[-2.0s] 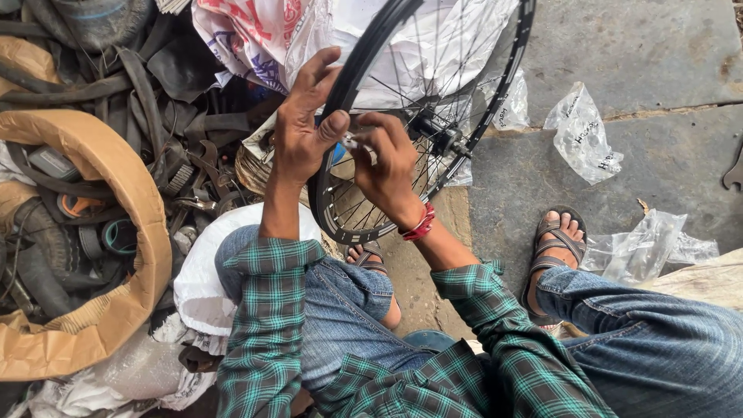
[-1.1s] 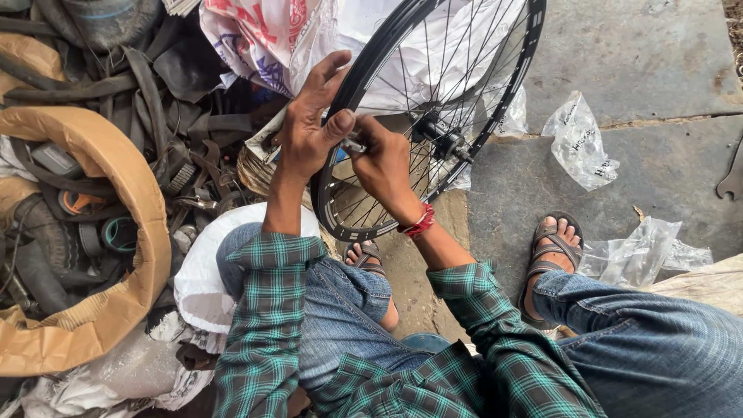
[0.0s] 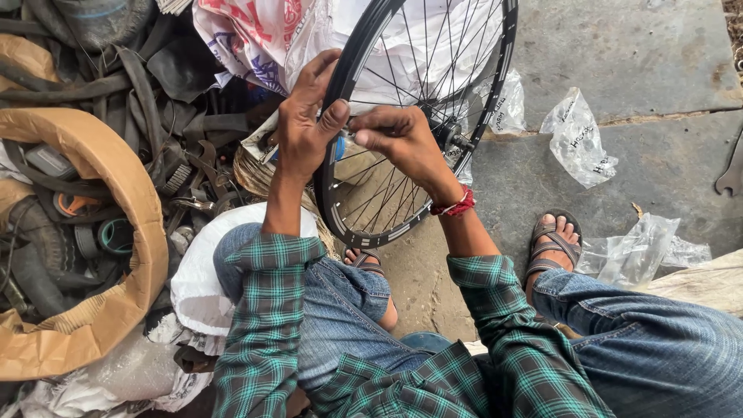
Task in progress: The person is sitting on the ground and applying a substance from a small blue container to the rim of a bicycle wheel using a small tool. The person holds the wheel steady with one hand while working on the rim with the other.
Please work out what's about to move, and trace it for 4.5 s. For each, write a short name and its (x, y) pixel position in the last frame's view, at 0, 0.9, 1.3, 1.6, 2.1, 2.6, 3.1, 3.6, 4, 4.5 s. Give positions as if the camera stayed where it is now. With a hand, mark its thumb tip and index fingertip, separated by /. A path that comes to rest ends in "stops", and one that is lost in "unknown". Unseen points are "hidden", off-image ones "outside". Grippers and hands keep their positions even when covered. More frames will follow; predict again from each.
black spoked bicycle wheel: (418, 107) (433, 107) (422, 105) (418, 107) (419, 107) (420, 107) (420, 109) (422, 108) (430, 115) (429, 117)
small metal spoke wrench: (351, 130) (353, 139) (369, 147) (350, 154) (344, 155) (344, 146) (345, 143) (347, 159) (356, 130) (369, 88)
left hand: (343, 109)/(348, 65) (355, 119)/(359, 68) (346, 111)/(350, 63) (342, 107)/(344, 61) (342, 109)/(344, 60) (340, 111)/(343, 61) (342, 109)/(345, 60) (344, 109)/(345, 61) (362, 140)/(370, 67) (362, 133)/(353, 57)
right hand: (356, 138)/(351, 128) (359, 137)/(368, 145) (356, 149)/(367, 137) (349, 152)/(355, 139) (349, 163)/(345, 143) (343, 158)/(342, 152) (347, 152)/(339, 151) (351, 160)/(342, 136) (361, 121)/(362, 106) (361, 97)/(373, 69)

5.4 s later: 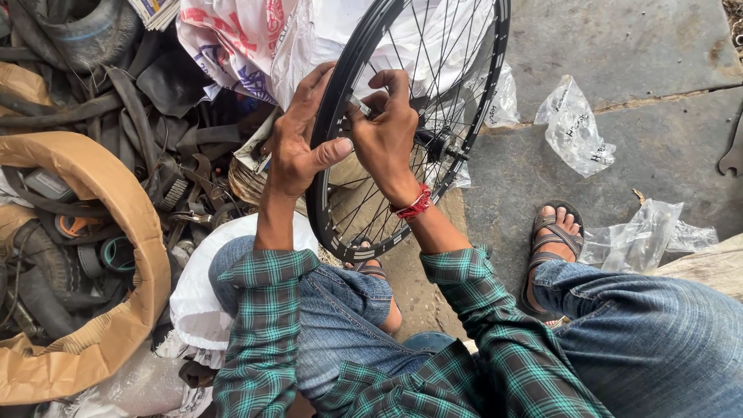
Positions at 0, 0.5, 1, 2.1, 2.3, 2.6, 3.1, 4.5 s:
small metal spoke wrench: (361, 107) (348, 96) (349, 102) (366, 107) (362, 107) (356, 100) stops
right hand: (352, 103)/(375, 86) (343, 114)/(352, 74) (342, 115)/(353, 99) (360, 108)/(368, 98) (349, 121)/(344, 92) (348, 111)/(348, 74) (350, 107)/(359, 96) (361, 100)/(364, 92)

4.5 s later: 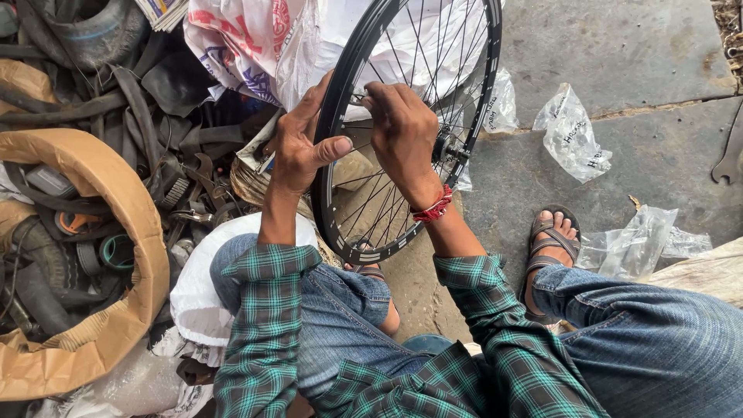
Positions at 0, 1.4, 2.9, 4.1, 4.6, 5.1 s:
black spoked bicycle wheel: (410, 121) (408, 141) (411, 134) (401, 130) (401, 130) (408, 129)
small metal spoke wrench: (361, 100) (356, 139) (364, 143) (353, 131) (349, 133) (361, 142)
left hand: (348, 148)/(337, 74) (351, 146)/(340, 88) (354, 146)/(346, 87) (328, 134)/(335, 80) (333, 132)/(333, 82) (344, 137)/(345, 87)
right hand: (368, 99)/(371, 91) (369, 154)/(364, 140) (363, 141)/(373, 140) (352, 146)/(349, 113) (351, 146)/(351, 116) (360, 132)/(370, 120)

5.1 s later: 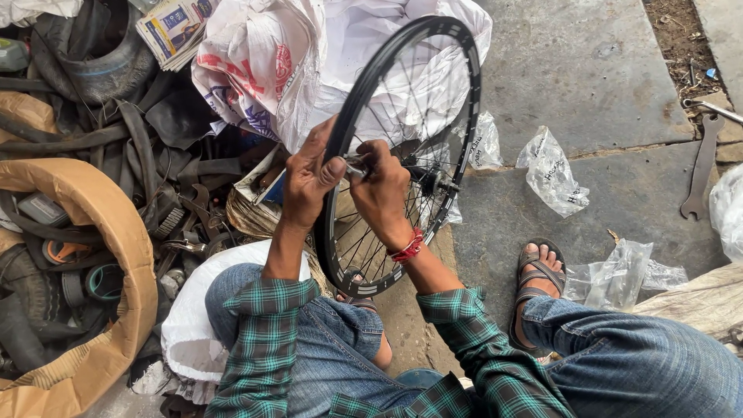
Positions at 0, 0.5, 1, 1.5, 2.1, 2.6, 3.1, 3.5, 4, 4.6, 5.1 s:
small metal spoke wrench: (354, 168) (351, 162) (354, 168) (351, 161) (332, 179) stops
left hand: (341, 163)/(341, 118) (340, 160)/(338, 116) (343, 168)/(343, 124) (339, 157)/(335, 118) (328, 151)/(323, 111) stops
right hand: (353, 160)/(363, 149) (342, 179)/(346, 144) (349, 179)/(361, 175) (346, 177)/(348, 172) (340, 192)/(338, 183) (339, 192)/(340, 186) (337, 189)/(331, 171) (326, 196)/(333, 164) (332, 198)/(324, 172) (337, 184)/(345, 192) (324, 193)/(329, 162)

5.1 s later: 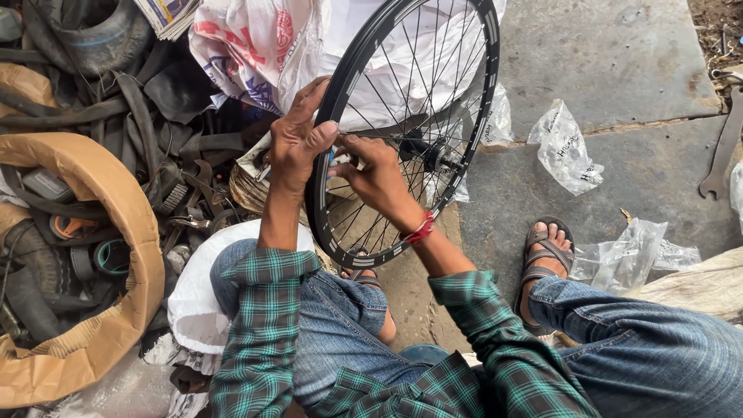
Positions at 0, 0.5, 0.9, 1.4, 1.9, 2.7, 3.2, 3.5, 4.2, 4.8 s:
black spoked bicycle wheel: (404, 125) (403, 128) (401, 137) (397, 141) (388, 140) (386, 140) (386, 140) stops
small metal spoke wrench: (341, 159) (341, 154) (350, 140) (362, 120) (369, 113) (347, 136) (342, 136) (349, 137) stops
left hand: (336, 128)/(330, 84) (339, 126)/(335, 83) (340, 125)/(354, 85) (346, 154)/(354, 94) (336, 155)/(343, 92) (334, 154)/(341, 91) (328, 151)/(339, 91) (335, 153)/(343, 93) (333, 159)/(343, 93) (334, 148)/(339, 92)
right hand: (331, 172)/(337, 139) (343, 164)/(334, 142) (374, 136)/(363, 114) (353, 120)/(370, 83) (355, 122)/(373, 104) (347, 144)/(347, 128) (354, 133)/(350, 132) (337, 166)/(337, 139) (337, 168)/(330, 129) (337, 137)/(342, 128)

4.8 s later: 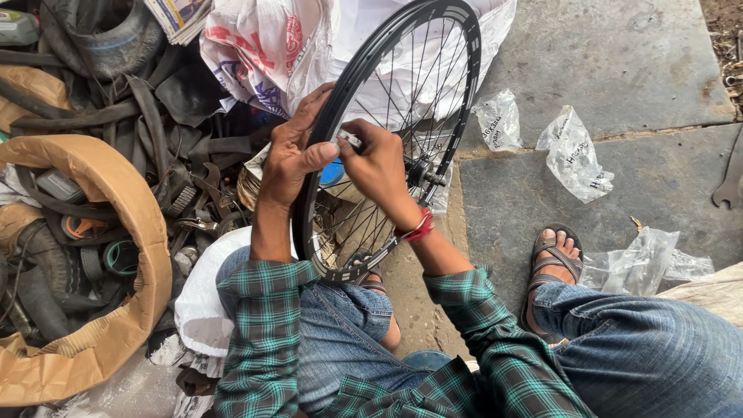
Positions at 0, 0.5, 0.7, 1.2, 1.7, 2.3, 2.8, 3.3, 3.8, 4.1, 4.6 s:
black spoked bicycle wheel: (389, 139) (386, 139) (393, 139) (387, 141) (389, 140) (387, 139) (392, 142) (380, 138) stops
small metal spoke wrench: (349, 139) (342, 137) (350, 141) (343, 136) (346, 137) (341, 132) (351, 145) (361, 135) (321, 152) stops
left hand: (332, 149)/(337, 94) (329, 153)/(336, 94) (330, 163)/(342, 98) (330, 155)/(337, 96) (329, 156)/(338, 98) (327, 146)/(332, 92) (320, 151)/(338, 98) (302, 123)/(322, 90) (300, 116)/(314, 84) stops
right hand: (337, 138)/(341, 130) (334, 150)/(344, 137) (342, 138)/(356, 144) (340, 151)/(348, 122) (348, 152)/(335, 128) (329, 144)/(349, 131) (332, 153)/(359, 149) (356, 147)/(362, 144) (326, 157)/(321, 144) (322, 170)/(324, 157) (331, 159)/(323, 155)

